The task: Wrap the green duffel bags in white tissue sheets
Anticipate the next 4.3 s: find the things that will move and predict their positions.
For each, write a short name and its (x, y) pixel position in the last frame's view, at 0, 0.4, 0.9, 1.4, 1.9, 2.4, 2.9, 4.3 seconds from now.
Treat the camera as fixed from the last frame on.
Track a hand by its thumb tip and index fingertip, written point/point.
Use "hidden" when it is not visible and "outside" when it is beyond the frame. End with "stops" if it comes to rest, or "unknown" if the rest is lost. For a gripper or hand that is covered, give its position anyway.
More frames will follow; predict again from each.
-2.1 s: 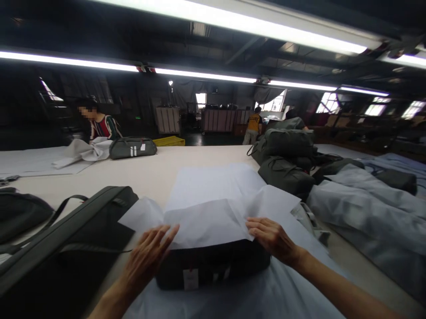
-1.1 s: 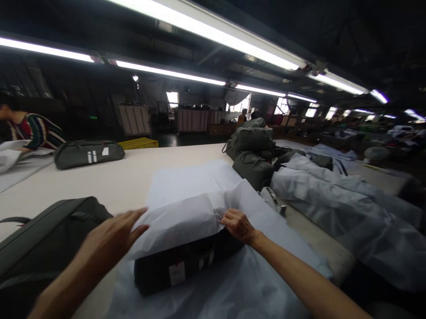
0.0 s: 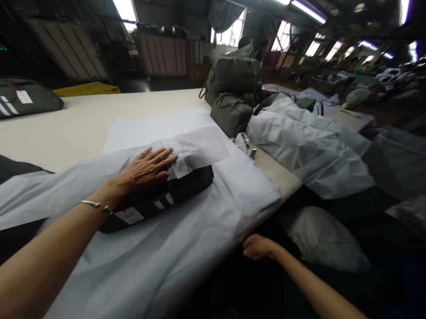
white tissue sheet: (156, 226) (162, 227) (163, 234) (165, 264) (146, 267) (153, 261) (104, 189) (135, 160)
left hand: (166, 172)/(175, 158) (166, 171)/(175, 156) (167, 171)/(175, 156) (166, 182)/(171, 164) outside/(198, 295) unknown
right hand: (243, 245)/(244, 236) (227, 257)/(226, 255) (233, 252)/(227, 252) (250, 281)/(248, 287) (250, 273)/(251, 271) (202, 188)/(202, 193) (178, 125)/(176, 132) (178, 153)/(175, 171)

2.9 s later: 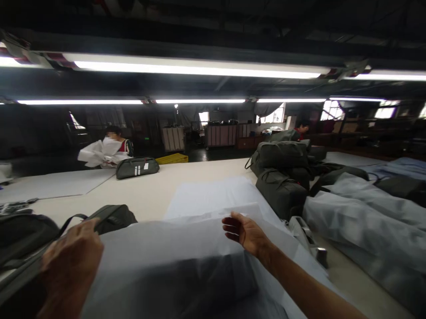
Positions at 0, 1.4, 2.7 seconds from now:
white tissue sheet: (176, 261) (195, 235) (198, 233)
right hand: (231, 214)/(229, 219) (229, 246)/(225, 264) (218, 209)/(222, 208)

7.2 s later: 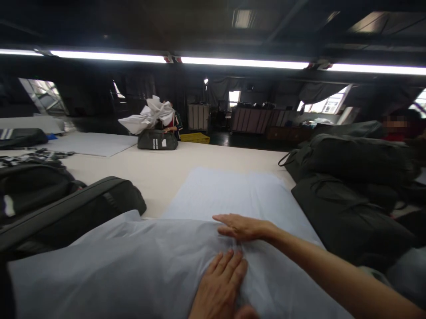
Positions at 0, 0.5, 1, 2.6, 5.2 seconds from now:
white tissue sheet: (193, 266) (177, 292) outside (159, 279) (205, 310)
left hand: (256, 314)/(248, 262) outside/(236, 304) (62, 252)/(85, 254) (111, 287)/(130, 274) (154, 260)/(162, 256)
right hand: (221, 228)/(215, 216) (208, 243)/(210, 226) (74, 275)/(83, 263) (125, 234)/(132, 233) unknown

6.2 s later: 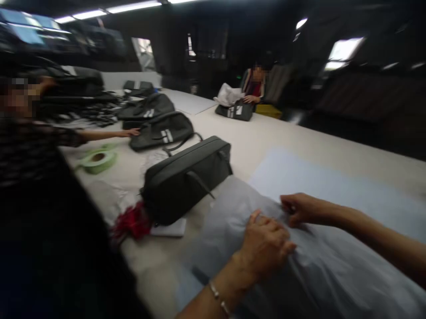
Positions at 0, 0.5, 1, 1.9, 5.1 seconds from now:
white tissue sheet: (293, 257) (269, 240) (289, 277) (292, 273) (313, 278)
left hand: (293, 251)/(288, 240) (288, 240)/(279, 239) (276, 235)/(278, 236) (297, 255)/(296, 228) (288, 248)/(283, 234)

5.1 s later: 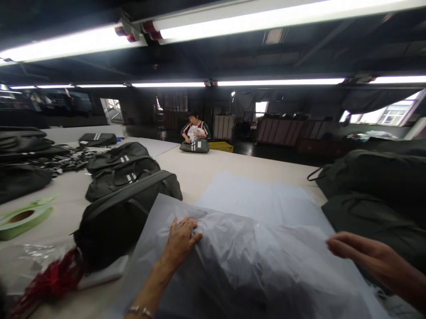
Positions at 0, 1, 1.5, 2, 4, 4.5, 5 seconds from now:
white tissue sheet: (240, 266) (231, 270) (229, 271) (228, 257) stops
black cable: hidden hidden hidden hidden outside outside (114, 240)
left hand: (200, 233)/(199, 226) (202, 234)/(195, 218) (204, 237)/(196, 218) (95, 284)/(101, 272) outside unknown
right hand: (316, 240)/(319, 243) (205, 219)/(209, 209) (204, 204)/(207, 198) unknown

